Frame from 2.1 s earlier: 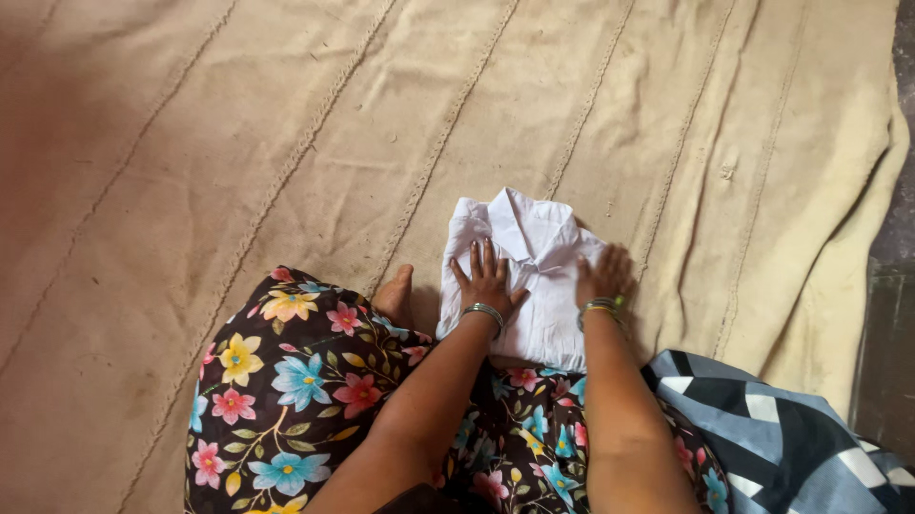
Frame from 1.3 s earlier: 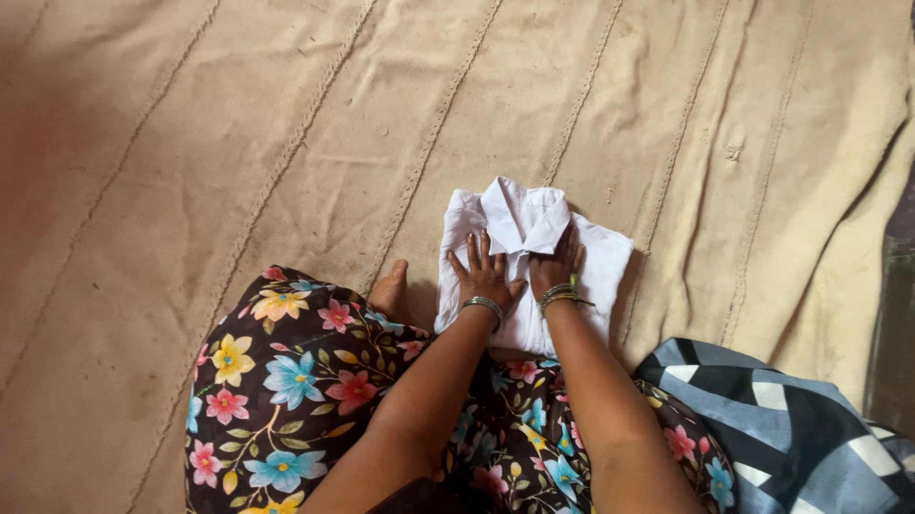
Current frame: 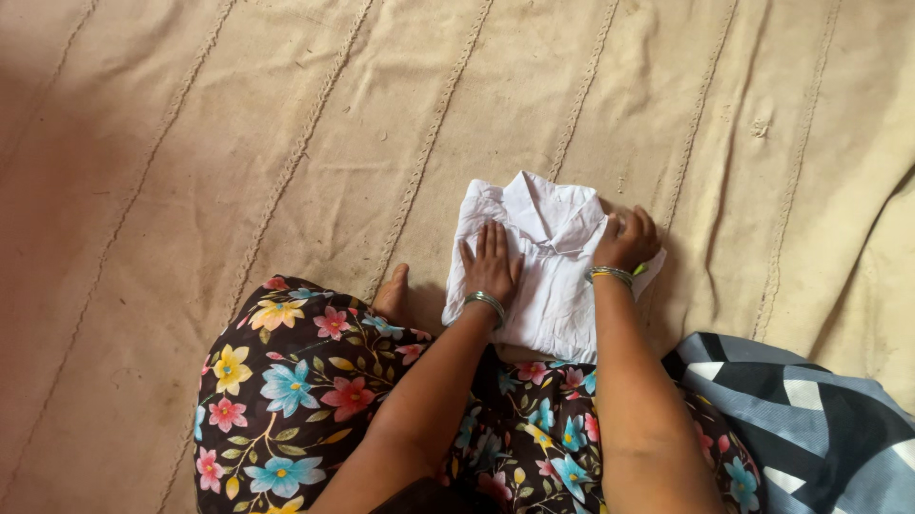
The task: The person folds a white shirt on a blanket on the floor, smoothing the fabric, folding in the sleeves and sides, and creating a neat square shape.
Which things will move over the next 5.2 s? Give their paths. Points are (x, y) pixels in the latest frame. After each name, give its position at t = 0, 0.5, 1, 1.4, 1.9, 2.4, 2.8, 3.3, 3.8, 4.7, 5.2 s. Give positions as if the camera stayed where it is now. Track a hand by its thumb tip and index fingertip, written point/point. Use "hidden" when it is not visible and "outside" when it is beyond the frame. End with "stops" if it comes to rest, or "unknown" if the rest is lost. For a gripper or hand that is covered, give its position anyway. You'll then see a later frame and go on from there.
left hand: (524, 256)/(501, 224) (475, 219)/(446, 194) (475, 220)/(444, 194) (539, 280)/(522, 236) (531, 334)/(514, 276) (505, 336)/(511, 277) (504, 358)/(519, 300) (499, 345)/(502, 301) (503, 336)/(493, 298) (437, 279)/(453, 290) (471, 292)/(466, 258)
right hand: (613, 212)/(623, 210) (523, 234)/(544, 204) (526, 231)/(551, 201) (546, 252)/(588, 227) (542, 331)/(581, 286) (536, 348)/(570, 302) (554, 291)/(597, 267) (528, 241)/(553, 229) (530, 300)/(557, 263) (569, 242)/(601, 210) (466, 271)/(460, 236)

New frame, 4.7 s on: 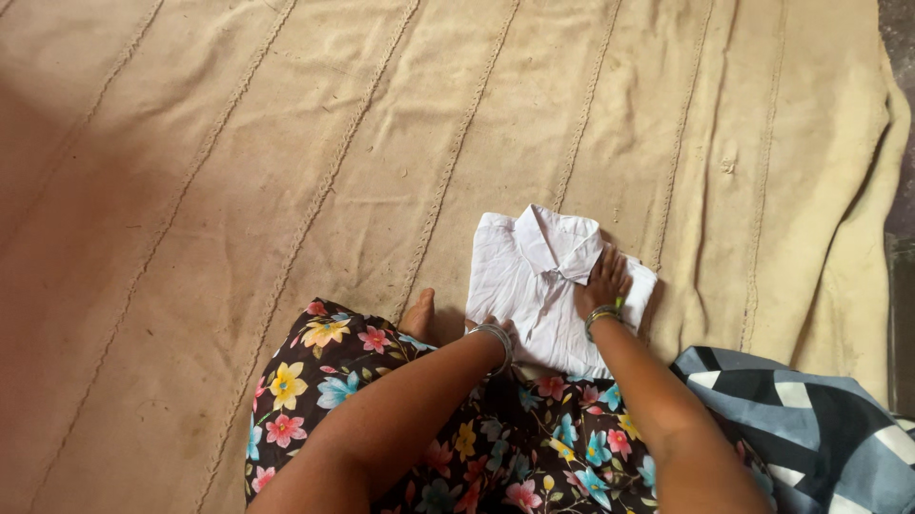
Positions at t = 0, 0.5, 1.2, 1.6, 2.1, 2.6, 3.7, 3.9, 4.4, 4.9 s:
folded white collared shirt: (555, 293) (555, 293) (555, 293) (555, 293) (561, 296) (594, 293) (538, 305) stops
left hand: (461, 315)/(481, 324) (486, 329)/(479, 298) (498, 341)/(493, 303) (524, 354)/(550, 315) (513, 337)/(525, 309) (547, 304)/(550, 297) (538, 299)/(528, 263) (545, 307)/(523, 269) (525, 257)/(515, 229) (549, 247)/(528, 216)
right hand: (576, 277)/(602, 248) (487, 307)/(479, 275) (550, 364)/(548, 323) (538, 364)/(546, 319) (583, 364)/(593, 319) (686, 341)/(677, 320) (526, 292)/(537, 262) (570, 278)/(595, 257) (530, 264)/(539, 235) (562, 245)/(586, 220)

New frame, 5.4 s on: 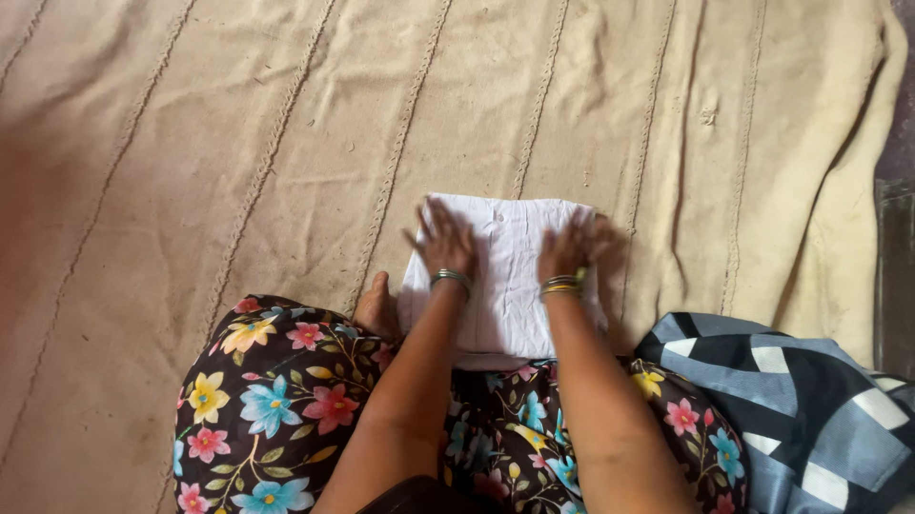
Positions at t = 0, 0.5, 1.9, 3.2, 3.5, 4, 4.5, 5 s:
left hand: (471, 225)/(439, 202) (460, 259)/(429, 234) (512, 310)/(496, 258) (509, 300)/(499, 287) (502, 301)/(498, 295) (496, 288)/(494, 283) (490, 293)/(501, 260) (507, 283)/(497, 285)
right hand: (548, 226)/(581, 205) (550, 253)/(586, 238) (504, 283)/(504, 264) (505, 268)/(511, 268) (503, 269)/(508, 268) (509, 269)/(514, 269) (508, 270)/(511, 269) (510, 276)/(509, 275)

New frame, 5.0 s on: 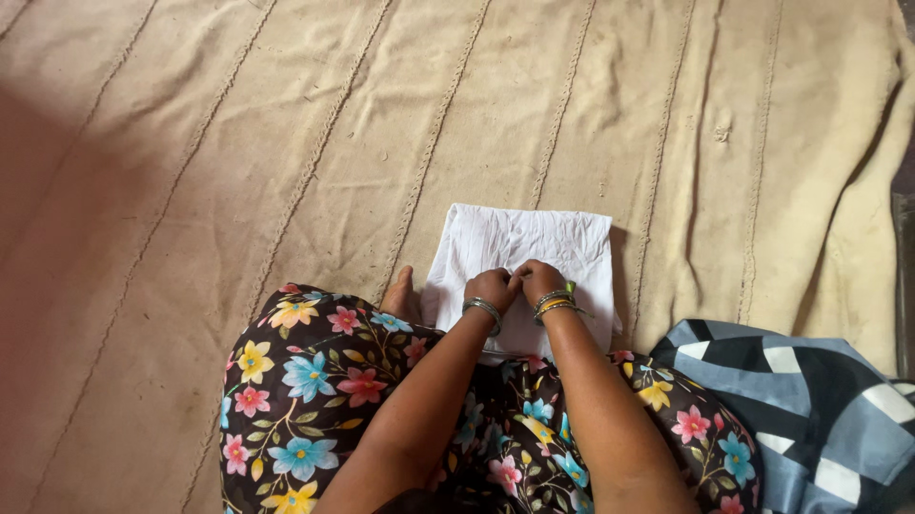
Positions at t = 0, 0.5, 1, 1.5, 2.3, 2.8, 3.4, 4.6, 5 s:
left hand: (517, 279)/(508, 282) (486, 308)/(481, 301) (521, 317)/(499, 272) (522, 323)/(494, 279) (524, 348)/(491, 296) (525, 346)/(488, 295) (507, 348)/(489, 304) (521, 347)/(485, 291) (527, 342)/(492, 287)
right hand: (521, 276)/(520, 275) (515, 303)/(523, 300) (500, 264)/(507, 233) (489, 256)/(510, 219) (493, 305)/(505, 265) (477, 234)/(493, 199) (465, 305)/(458, 268) (537, 244)/(554, 210) (520, 258)/(544, 220)

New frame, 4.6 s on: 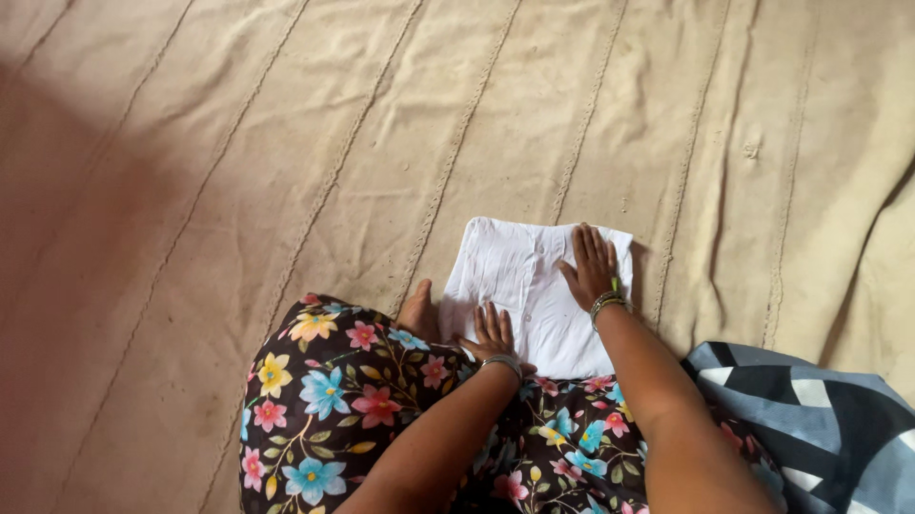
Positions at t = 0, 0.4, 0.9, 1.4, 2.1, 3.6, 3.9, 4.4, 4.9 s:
left hand: (537, 369)/(503, 308) (544, 364)/(510, 304) (534, 362)/(501, 303) (533, 366)/(501, 306) (530, 367)/(498, 316) (533, 361)/(500, 303) (534, 363)/(499, 306) (510, 358)/(497, 312) (502, 360)/(505, 316)
right hand: (559, 263)/(578, 228) (541, 277)/(567, 239) (561, 248)/(592, 218) (495, 289)/(502, 250) (479, 300)/(476, 264) (509, 284)/(533, 245) (503, 313)/(532, 275) (552, 338)/(598, 307) (505, 332)/(522, 295)

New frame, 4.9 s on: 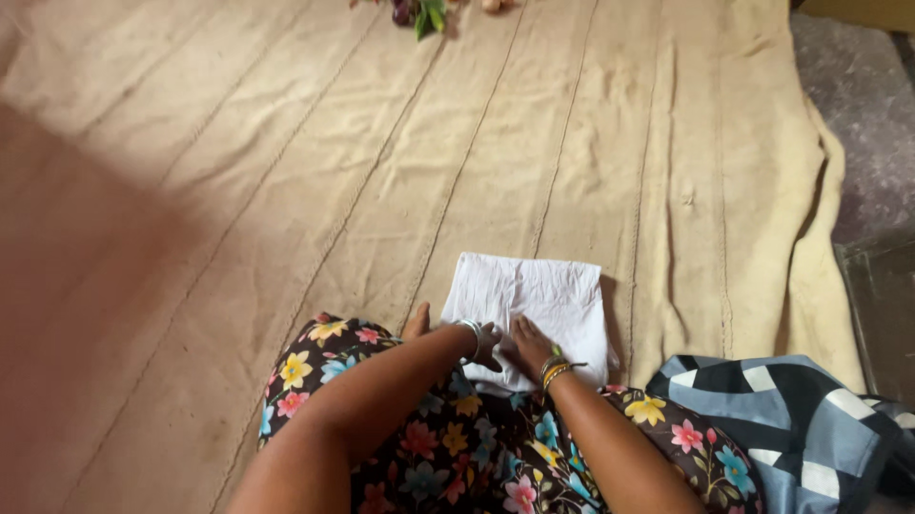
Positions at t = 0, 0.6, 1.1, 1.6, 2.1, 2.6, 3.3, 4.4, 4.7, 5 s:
folded white collared shirt: (526, 323) (526, 323) (526, 323) (526, 323) (526, 323) (526, 323) (526, 323) (564, 178) (531, 291) (529, 292)
left hand: (498, 375)/(498, 336) (496, 377)/(496, 348) (499, 376)/(496, 351) (497, 378)/(494, 356) (496, 378)/(491, 360) (499, 376)/(492, 361) (500, 378)/(491, 367) (515, 357)/(507, 344) (511, 351)/(504, 335) (498, 353)/(491, 331)
right hand: (499, 347)/(512, 313) (480, 323)/(499, 286) (485, 298)/(515, 266) (528, 268)/(562, 251) (561, 257)/(596, 249) (475, 286)/(490, 255) (481, 269)/(494, 240) (616, 218)/(612, 189) (541, 343)/(525, 322) (528, 319)/(531, 302)

